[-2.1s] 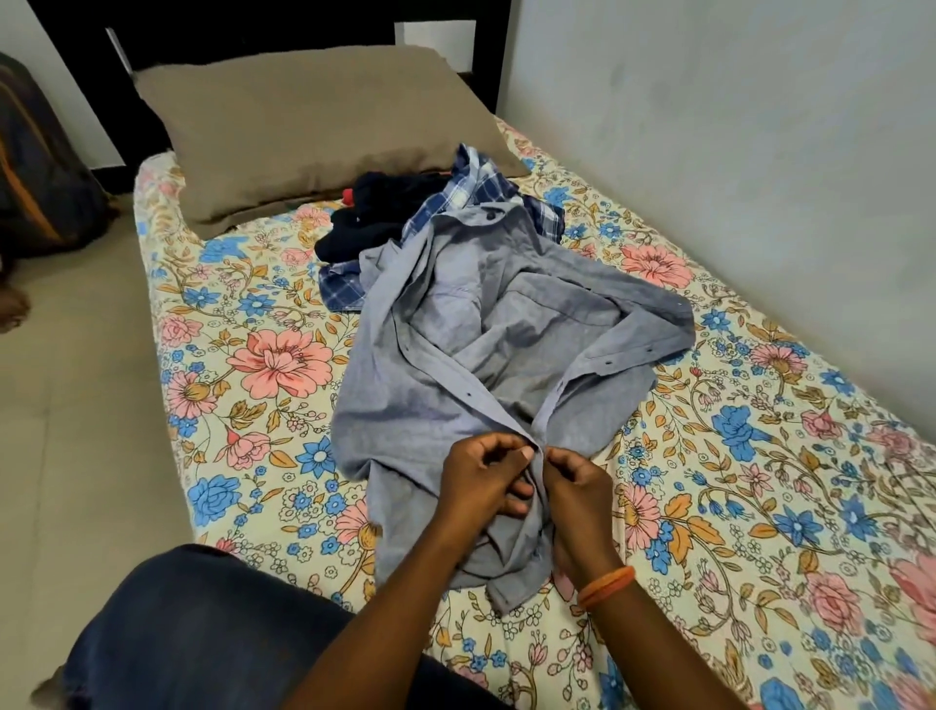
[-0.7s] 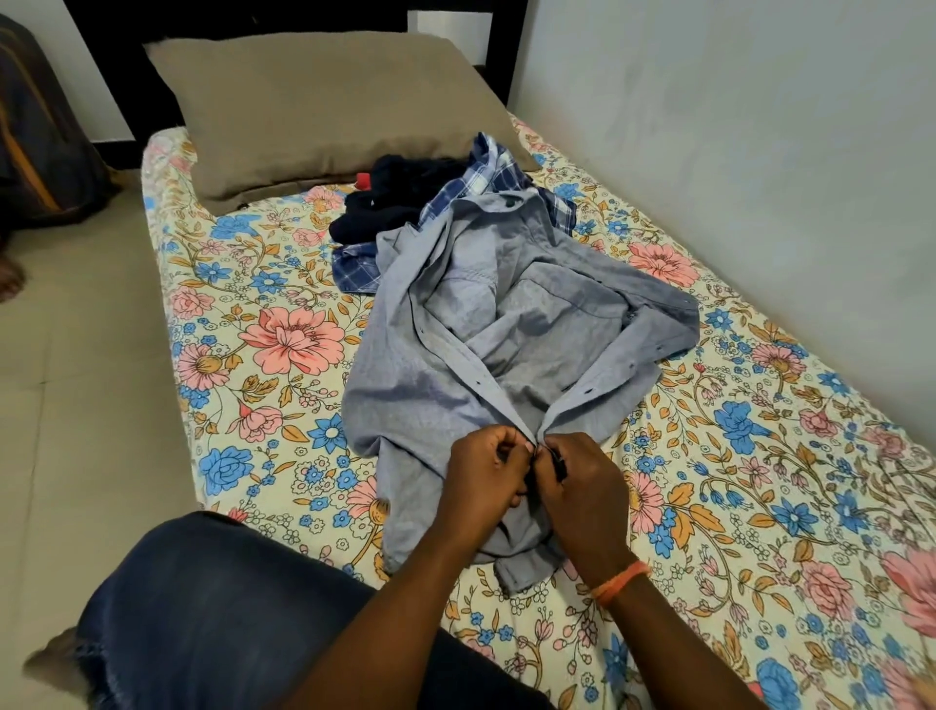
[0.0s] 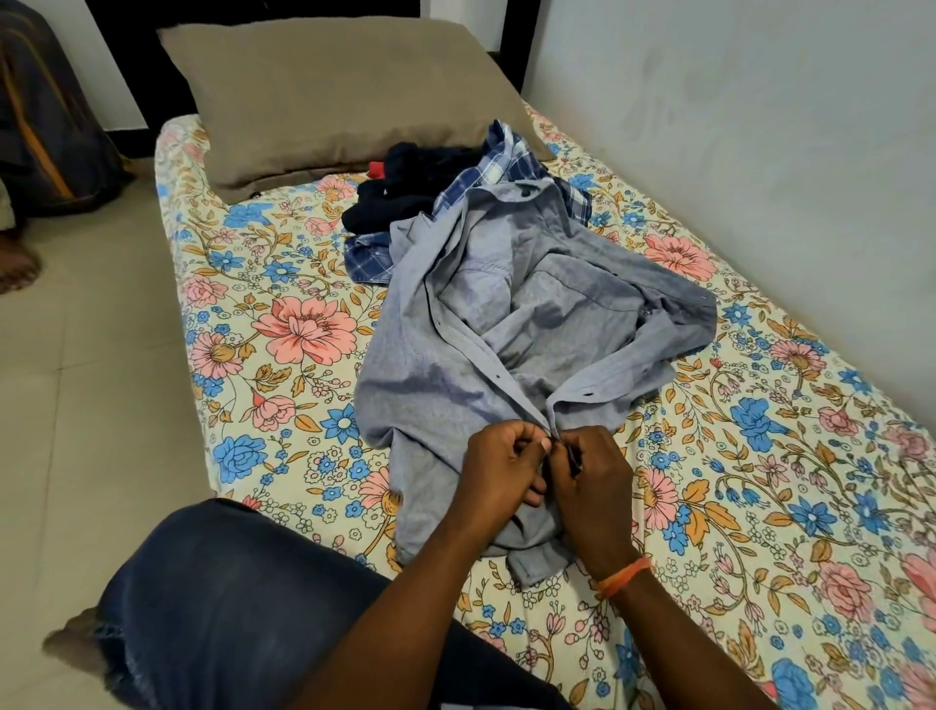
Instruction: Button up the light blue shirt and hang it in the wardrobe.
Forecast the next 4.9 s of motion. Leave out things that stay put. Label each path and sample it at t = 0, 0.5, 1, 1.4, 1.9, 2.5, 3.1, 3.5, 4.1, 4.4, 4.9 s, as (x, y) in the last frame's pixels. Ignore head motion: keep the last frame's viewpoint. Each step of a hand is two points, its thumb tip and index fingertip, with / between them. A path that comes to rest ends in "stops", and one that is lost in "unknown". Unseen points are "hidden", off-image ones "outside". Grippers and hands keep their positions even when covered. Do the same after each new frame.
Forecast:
left hand: (541, 438)/(549, 447) (535, 439)/(544, 447) (533, 437)/(545, 446) (536, 439)/(542, 445) (528, 436)/(541, 451) (547, 426)/(534, 401) (517, 355)/(518, 357) (523, 358)/(524, 368) (534, 396)/(540, 404) (529, 399)/(537, 406) (521, 400)/(534, 411)
right hand: (560, 445)/(563, 454) (551, 451)/(548, 444) (547, 450)/(547, 441) (543, 451)/(545, 444) (545, 446)/(546, 446) (583, 389)/(579, 398) (564, 366)/(566, 371) (548, 358)/(550, 366) (559, 399)/(560, 408) (549, 404)/(547, 405) (536, 413)/(537, 414)

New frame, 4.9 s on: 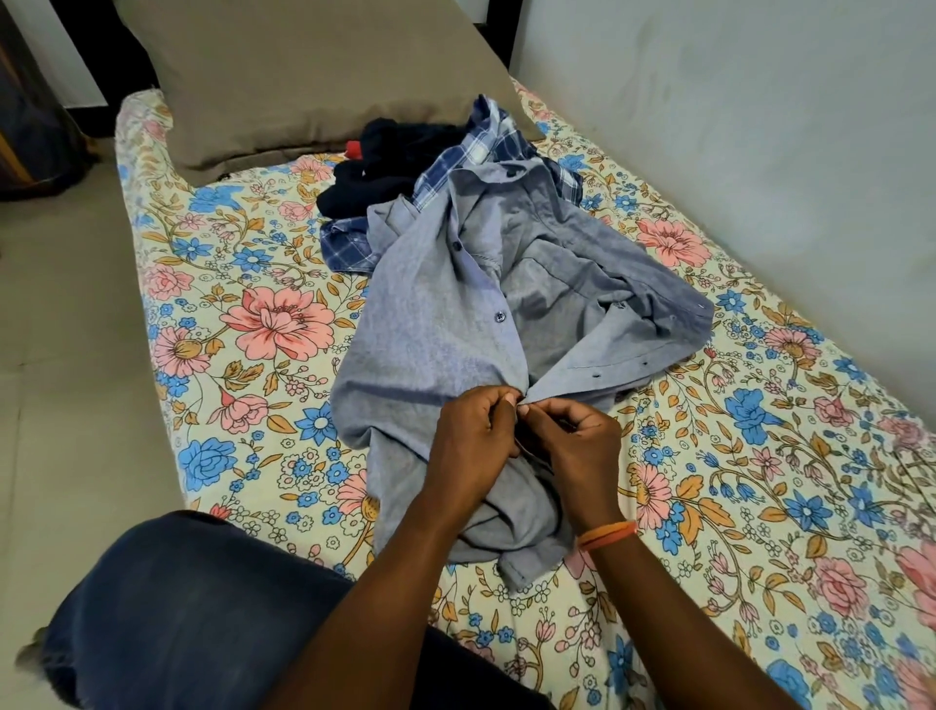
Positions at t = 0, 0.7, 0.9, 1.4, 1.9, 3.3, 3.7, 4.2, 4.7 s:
light blue button-up shirt: (497, 351) (499, 355) (498, 354) (507, 352) (507, 356) (496, 373) (497, 373) (502, 375) (507, 374)
left hand: (509, 397)/(523, 407) (501, 395)/(510, 415) (511, 403)/(510, 418) (500, 330)/(495, 339) (488, 340)/(497, 348) (521, 373)/(523, 380) (511, 375)/(516, 388) (520, 388)/(525, 372) (487, 309)/(499, 300)
right hand: (525, 409)/(525, 411) (525, 412)/(520, 410) (551, 403)/(548, 405) (603, 358)/(601, 366) (609, 361)/(610, 364) (530, 387)/(530, 393) (527, 391)/(524, 388) (591, 369)/(584, 381) (585, 339)/(591, 350)

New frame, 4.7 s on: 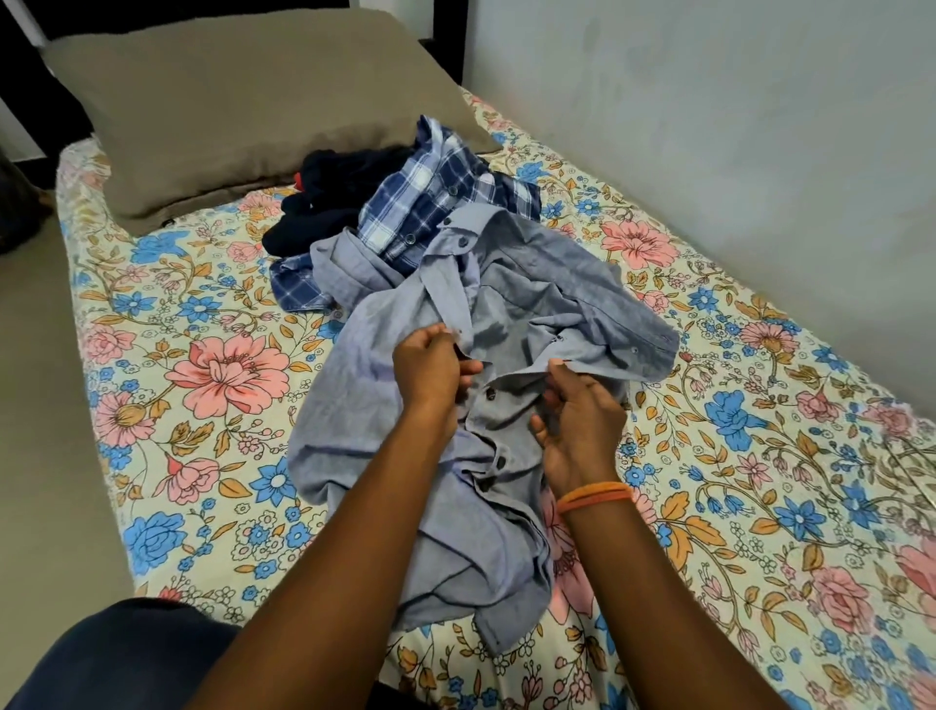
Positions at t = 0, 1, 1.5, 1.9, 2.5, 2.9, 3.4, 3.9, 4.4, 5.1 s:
light blue button-up shirt: (471, 407) (453, 420) (449, 421) (450, 422) (449, 422) (454, 424) (460, 423) (462, 423) (458, 422) (451, 429)
left hand: (444, 341)/(455, 330) (496, 395)/(507, 406) (489, 397)/(496, 403) (493, 404)/(494, 396) (474, 398)/(487, 415) (480, 360)/(475, 376) (467, 343)/(472, 341) (496, 362)/(495, 369) (537, 335)/(541, 343) (533, 363)/(539, 374)
right hand: (548, 362)/(556, 374) (518, 406)/(513, 411) (508, 414)/(499, 408) (500, 408)/(500, 413) (503, 409)/(499, 404) (565, 378)/(560, 387) (593, 376)/(594, 388) (600, 378)/(596, 391) (551, 346)/(547, 346) (552, 376)/(548, 362)

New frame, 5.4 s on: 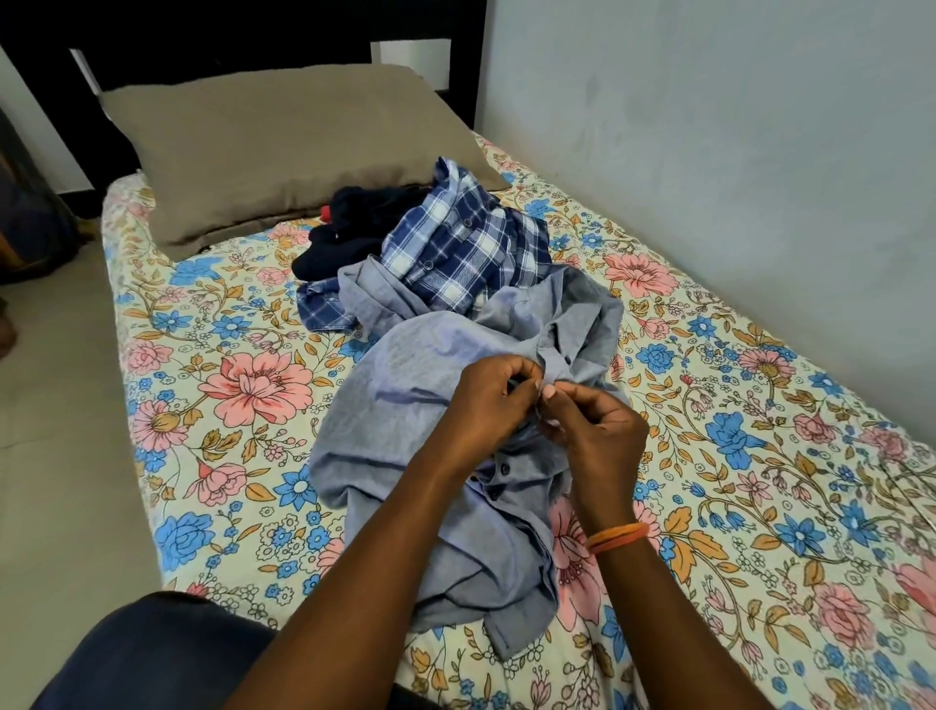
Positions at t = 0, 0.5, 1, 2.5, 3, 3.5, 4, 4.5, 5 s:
light blue button-up shirt: (465, 439) (467, 439) (465, 437) (475, 446) (470, 461) (483, 463) (479, 463) (484, 455) (477, 420)
left hand: (535, 380)/(539, 393) (532, 384)/(539, 401) (537, 389)/(543, 405) (348, 357)/(374, 375) (351, 401)/(351, 389) (425, 453)/(442, 401) (430, 440)/(416, 422) (496, 389)/(485, 377) (584, 458)/(584, 439)
right hand: (550, 392)/(552, 386) (544, 400)/(544, 402) (555, 401)/(548, 401) (396, 421)/(415, 429) (393, 401)/(410, 384) (477, 401)/(459, 385) (453, 412)/(442, 402) (644, 418)/(645, 422) (935, 577)/outside

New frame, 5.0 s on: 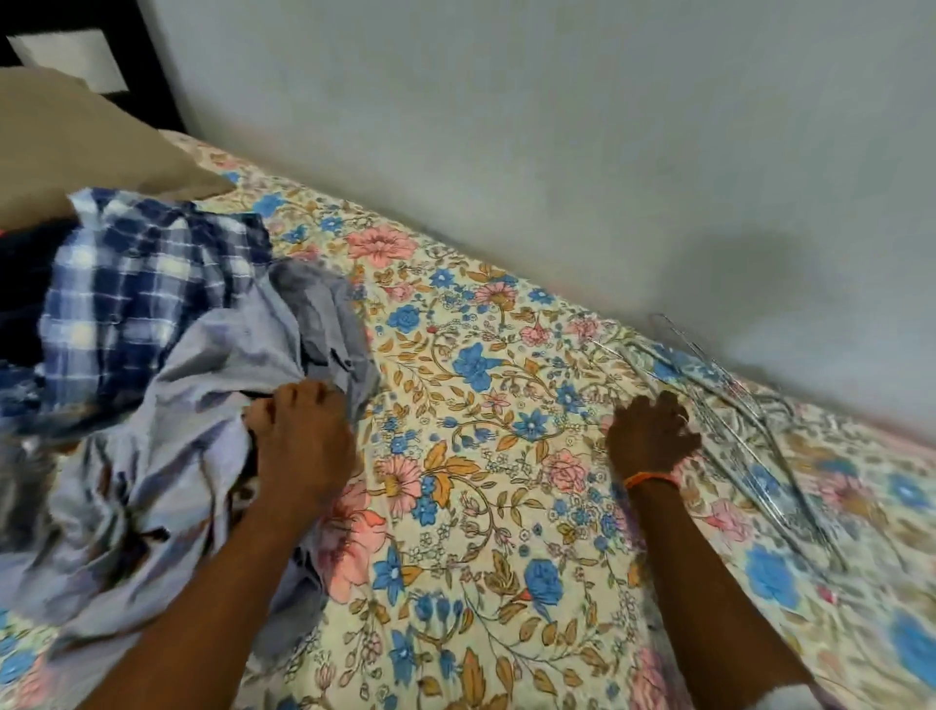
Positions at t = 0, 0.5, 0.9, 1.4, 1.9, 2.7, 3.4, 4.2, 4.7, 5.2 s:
light blue button-up shirt: (197, 447) (207, 445) (229, 438) (204, 449) (191, 475) (191, 475) (191, 475) (191, 475) (191, 475) (222, 459)
silver wire hanger: (724, 403) (734, 399) (734, 399) (682, 351) (456, 412) (417, 472) (362, 394) (383, 399) (310, 367) (346, 318)
silver wire hanger: (739, 425) (744, 417) (743, 417) (700, 377) (534, 409) (530, 455) (584, 403) (561, 380) stops
left hand: (330, 437)/(326, 420) (356, 438)/(351, 421) (378, 439)/(379, 425) (381, 422)/(379, 415) (458, 418)/(447, 428) (378, 430)/(401, 418) (333, 337)/(359, 335) (372, 352)/(399, 344) (295, 334)/(321, 330) (291, 327)/(276, 332)
right hand: (623, 414)/(638, 411) (697, 372)/(722, 369) (710, 379)/(700, 384) (647, 310)/(635, 308) (459, 364)/(444, 355) (491, 446)/(493, 442) (524, 361)/(514, 363) (505, 342)/(499, 359) (335, 325)/(325, 348) (389, 275)/(375, 312)

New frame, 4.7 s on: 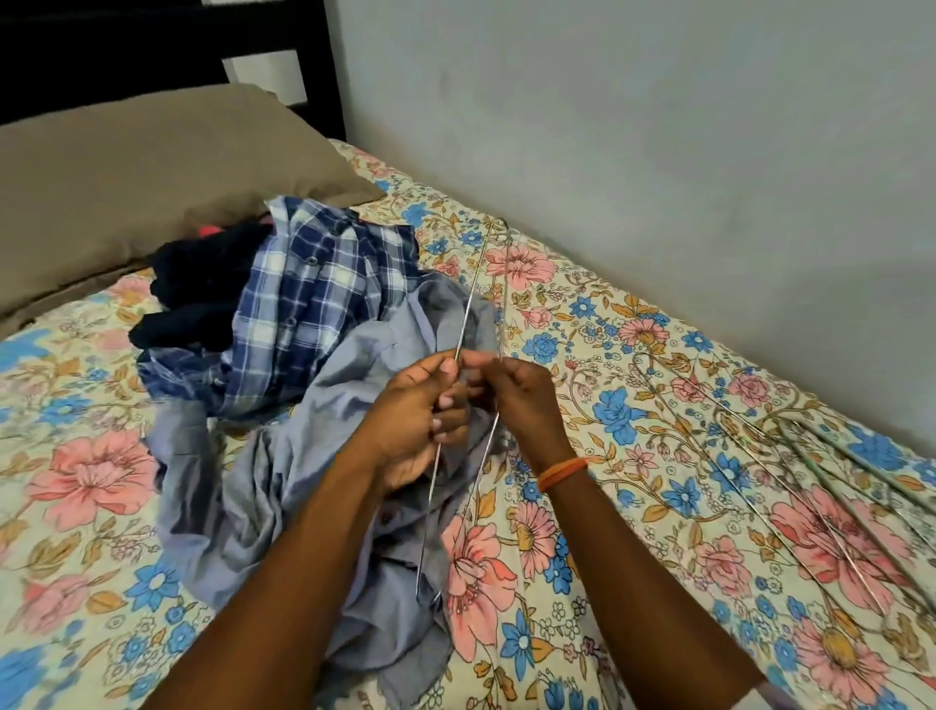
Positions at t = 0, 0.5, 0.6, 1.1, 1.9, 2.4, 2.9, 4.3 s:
light blue button-up shirt: (336, 483) (356, 466) (356, 465) (361, 483) (353, 494) (336, 516) (179, 523) hidden
silver wire hanger: (468, 403) (500, 351) (499, 341) (488, 320) (494, 233) (429, 162) (213, 251) hidden
left hand: (456, 364)/(481, 364) (437, 347)/(421, 349) (419, 342)/(412, 347) (412, 343)/(382, 345) (311, 311)/(324, 334) (247, 288)/(263, 329) (11, 278)/(41, 309) unknown
right hand: (488, 355)/(473, 377) (544, 306)/(522, 342) (548, 298)/(524, 333) (516, 266)/(504, 303) (557, 204)/(517, 233) (483, 116)/(454, 170) (179, 212)/(240, 254) unknown

